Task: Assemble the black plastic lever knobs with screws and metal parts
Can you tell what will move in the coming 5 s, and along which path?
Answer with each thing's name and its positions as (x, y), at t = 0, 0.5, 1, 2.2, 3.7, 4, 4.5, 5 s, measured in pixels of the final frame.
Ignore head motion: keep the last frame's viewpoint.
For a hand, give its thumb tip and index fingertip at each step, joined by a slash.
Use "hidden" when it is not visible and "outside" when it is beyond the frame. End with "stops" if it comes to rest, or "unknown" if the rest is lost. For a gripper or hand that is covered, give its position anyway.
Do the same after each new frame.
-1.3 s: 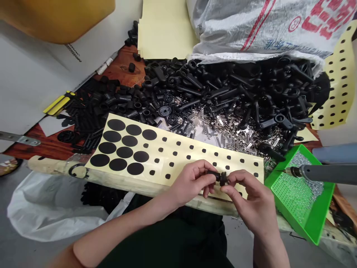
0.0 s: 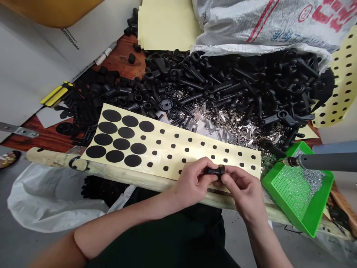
black plastic knob with shaft and round head: (218, 171) (220, 174) (222, 176) (232, 179) (228, 175) (228, 178) (233, 179) (230, 173)
left hand: (217, 178)/(218, 174) (220, 179)/(220, 176) (215, 180)/(220, 181) (224, 183)/(228, 186) (224, 177)/(227, 178) (224, 178)/(224, 180) (224, 180)/(225, 188) (231, 166)/(219, 175)
right hand: (221, 175)/(218, 171) (227, 181)/(224, 174) (222, 180)/(222, 178) (232, 184)/(230, 174) (231, 181)/(230, 168) (226, 185)/(232, 174) (230, 186)/(229, 177) (242, 182)/(243, 169)

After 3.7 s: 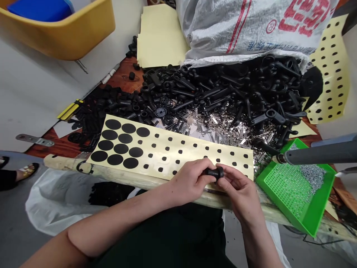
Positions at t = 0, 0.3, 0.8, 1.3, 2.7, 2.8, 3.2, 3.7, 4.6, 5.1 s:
black plastic knob with shaft and round head: (216, 173) (216, 176) (221, 176) (216, 170) (221, 172) (223, 173) (223, 168) (236, 153) (236, 147) (244, 155)
left hand: (212, 175)/(214, 175) (212, 175)/(212, 177) (212, 178)/(213, 185) (215, 163)/(206, 173) (218, 176)/(219, 177) (221, 174)/(220, 173) (227, 170)/(222, 167) (225, 150)/(221, 147) (248, 114)/(244, 114) (222, 153)/(217, 143)
right hand: (219, 178)/(219, 166) (215, 182)/(220, 172) (217, 183)/(218, 175) (228, 178)/(229, 166) (224, 177)/(225, 170) (226, 179)/(230, 166) (231, 174)/(233, 169) (248, 154)/(244, 154) (245, 149)/(242, 149) (252, 160)/(258, 157)

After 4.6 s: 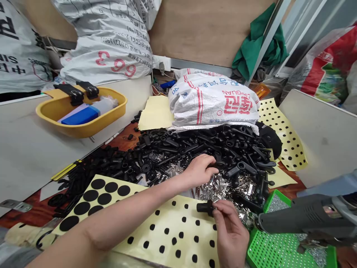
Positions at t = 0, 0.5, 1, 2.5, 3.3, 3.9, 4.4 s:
black plastic knob with shaft and round head: (207, 208) (204, 220) (195, 220) (198, 231) (194, 234) (185, 243) (187, 257)
black plastic lever with ring end: hidden (181, 213) (184, 221) (186, 237) (185, 240) (181, 248) (183, 260)
left hand: (217, 170)/(215, 170) (187, 217)/(189, 204) (189, 226)/(194, 214) (194, 239)/(199, 216) (195, 241)/(199, 228) (180, 248)/(186, 232) (185, 260)/(187, 245)
right hand: (215, 210)/(213, 210) (212, 227)/(213, 223) (201, 229)/(199, 224) (201, 232)/(201, 218) (202, 233)/(200, 227) (186, 260)/(191, 244) outside/(193, 260)

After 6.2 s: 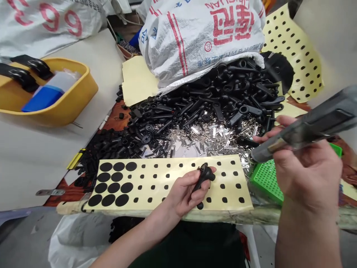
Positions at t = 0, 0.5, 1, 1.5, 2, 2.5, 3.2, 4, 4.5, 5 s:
black plastic knob with shaft and round head: (207, 173) (202, 162) (223, 178) (224, 178) (224, 179) (221, 179) stops
black plastic lever with ring end: (199, 185) (196, 178) (218, 187) (219, 187) (217, 184) (214, 184) stops
gray electric screwdriver: (312, 127) outside outside outside outside (316, 189) (308, 184) (307, 182) (306, 184) (305, 186)
left hand: (201, 174)/(211, 174) (209, 166)/(207, 159) (229, 181)/(226, 175) (230, 182)/(227, 175) (229, 182)/(229, 177) (226, 182)/(227, 182) stops
right hand: (274, 146)/(284, 121) (349, 158)/outside outside outside outside (310, 202)/(281, 182) (288, 193)/(270, 178) (287, 192)/(269, 177) (289, 195)/(269, 179) (298, 201)/(272, 182)

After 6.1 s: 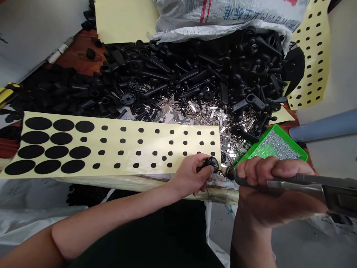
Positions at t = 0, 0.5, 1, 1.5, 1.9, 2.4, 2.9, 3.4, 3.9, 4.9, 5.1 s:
black plastic knob with shaft and round head: (211, 165) (211, 164) (214, 166) (214, 166) (214, 166) (214, 167) (213, 168) (214, 167) (213, 167) (207, 162) (193, 161)
black plastic lever with ring end: (202, 167) (202, 167) (205, 169) (205, 169) (205, 170) (205, 171) (205, 171) (205, 171) (205, 171) (196, 168) (183, 169)
gray electric screwdriver: hidden hidden hidden outside outside (342, 194) hidden hidden hidden hidden (309, 128)
left hand: (217, 169)/(217, 169) (215, 169)/(217, 167) (219, 172)/(216, 163) (221, 170)/(217, 163) (220, 170)/(216, 163) (218, 172)/(220, 168) (216, 172)/(220, 169) (216, 172)/(219, 168) (215, 172)/(218, 168) (211, 177)/(210, 154) (196, 177)/(196, 151)
right hand: (318, 202)/(279, 179) (262, 157)/(261, 165) outside (349, 179)/(331, 180) (339, 176)/(328, 177) unknown

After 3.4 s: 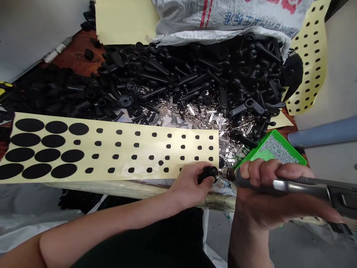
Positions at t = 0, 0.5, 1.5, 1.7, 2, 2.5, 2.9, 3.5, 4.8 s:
black plastic knob with shaft and round head: (211, 173) (211, 173) (204, 168) (191, 167) (169, 171) (152, 167) (145, 173) (56, 165) (55, 147)
black plastic lever with ring end: (202, 177) (202, 177) (194, 175) (180, 175) (158, 180) (142, 175) (136, 180) (44, 175) (46, 152)
round black ring sticker: (79, 129) (79, 129) (79, 129) (79, 129) (79, 129) (79, 129) (79, 129) (79, 129) (59, 130)
left hand: (214, 179)/(217, 174) (212, 178)/(216, 174) (209, 185)/(208, 160) (193, 185)/(193, 156) (169, 187)/(183, 169) (149, 182)/(161, 170) (147, 192)/(160, 170) (63, 176)/(70, 152) (37, 157)/(68, 131)
right hand: outside/(283, 181) (304, 193)/(273, 176) (266, 165)/(264, 160) (207, 181)/(217, 176) (164, 173)/(170, 162) (153, 171)/(146, 160) (148, 178)/(134, 164) (119, 157)/(127, 151) (65, 132)/(69, 134)

